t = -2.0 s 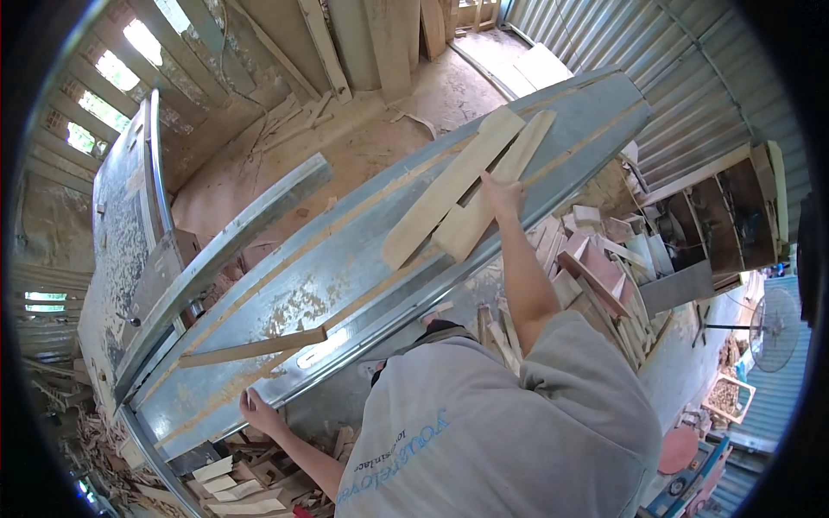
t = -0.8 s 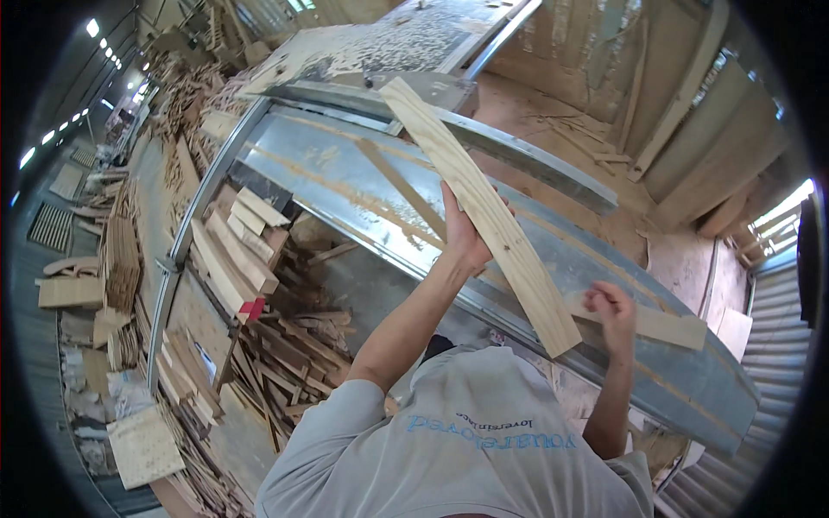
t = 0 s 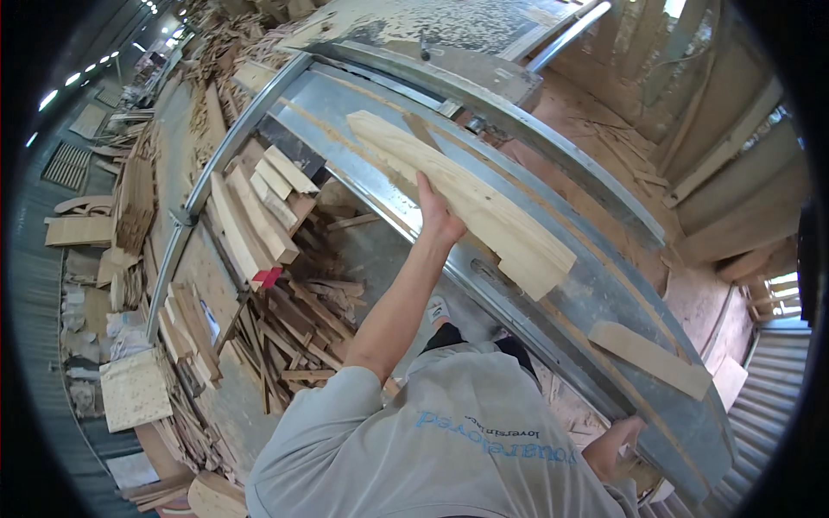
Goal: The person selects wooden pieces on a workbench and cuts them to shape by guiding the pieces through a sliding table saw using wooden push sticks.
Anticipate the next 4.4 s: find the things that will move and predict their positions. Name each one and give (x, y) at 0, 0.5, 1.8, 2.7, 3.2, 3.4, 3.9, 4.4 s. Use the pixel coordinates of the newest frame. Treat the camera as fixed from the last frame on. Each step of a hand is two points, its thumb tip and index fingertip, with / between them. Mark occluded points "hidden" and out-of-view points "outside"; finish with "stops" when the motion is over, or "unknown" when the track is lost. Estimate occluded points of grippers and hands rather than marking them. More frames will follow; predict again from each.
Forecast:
notched pale wooden plank: (466, 201) (445, 192) (411, 91) (408, 91) (394, 91) (382, 94) (366, 99) (361, 92)
thin brown push stick: (421, 131) (421, 131) (421, 131) (421, 131) (421, 131) (425, 144) (432, 173) (435, 190)
metal sliding saw table with crosscut fence: (544, 265) (534, 269) (410, 180) stops
left hand: (419, 173)/(454, 164) (398, 161)/(422, 155) (392, 88)/(381, 90) (393, 84)/(381, 80) (383, 101)/(390, 106) (386, 96)/(395, 105) (365, 103)/(355, 106) (359, 115)/(356, 113)
right hand: (647, 419)/(629, 441) (644, 429)/(631, 443) (450, 133)/(456, 143) (452, 124)/(459, 133) (436, 117)/(449, 127) (419, 126)/(432, 135) (461, 210)/(466, 185) (395, 145)/(408, 108)

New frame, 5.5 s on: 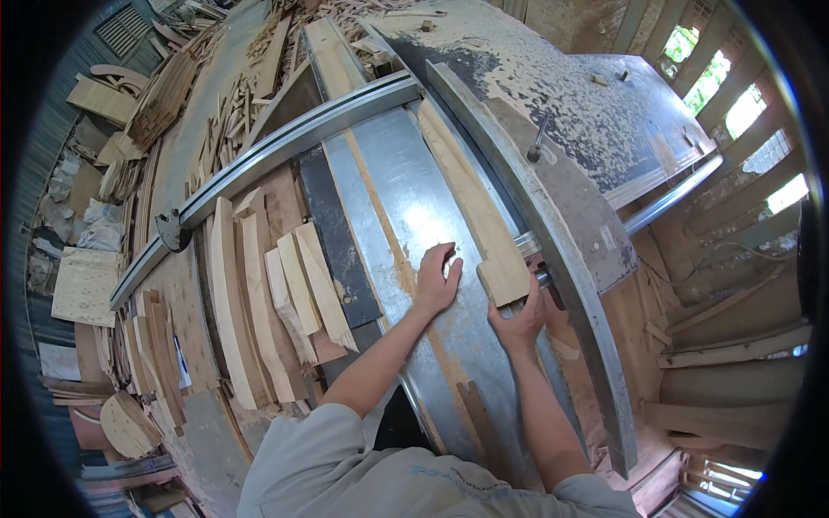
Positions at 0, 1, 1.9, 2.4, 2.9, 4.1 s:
notched pale wooden plank: (477, 207) (481, 195) (472, 196) (472, 192) (469, 178) (455, 165)
left hand: (459, 260)/(452, 245) (454, 183)/(440, 167) (457, 184)/(441, 167) (457, 183)/(439, 165) (457, 194)/(444, 167) unknown
right hand: (496, 301)/(533, 273) (487, 279)/(528, 252) (484, 286)/(527, 261) (485, 284)/(526, 260) (467, 249)/(476, 246) (464, 209)/(470, 211)

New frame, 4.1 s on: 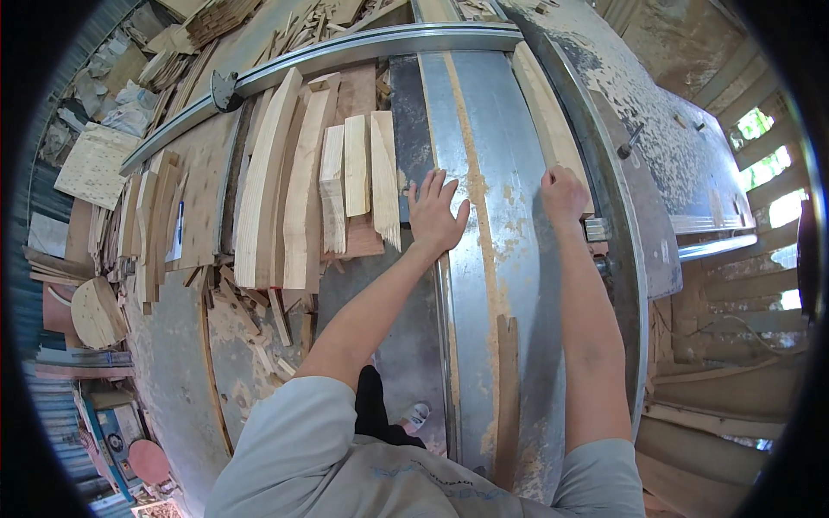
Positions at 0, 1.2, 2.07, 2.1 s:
notched pale wooden plank: (554, 127) (501, 81) (485, 64) (485, 64)
metal sliding saw table with crosscut fence: hidden (412, 198) (422, 150) (424, 149)
right hand: (550, 171)/(553, 175) (520, 128)/(526, 134) (500, 104)/(506, 108) (500, 103)/(507, 107)

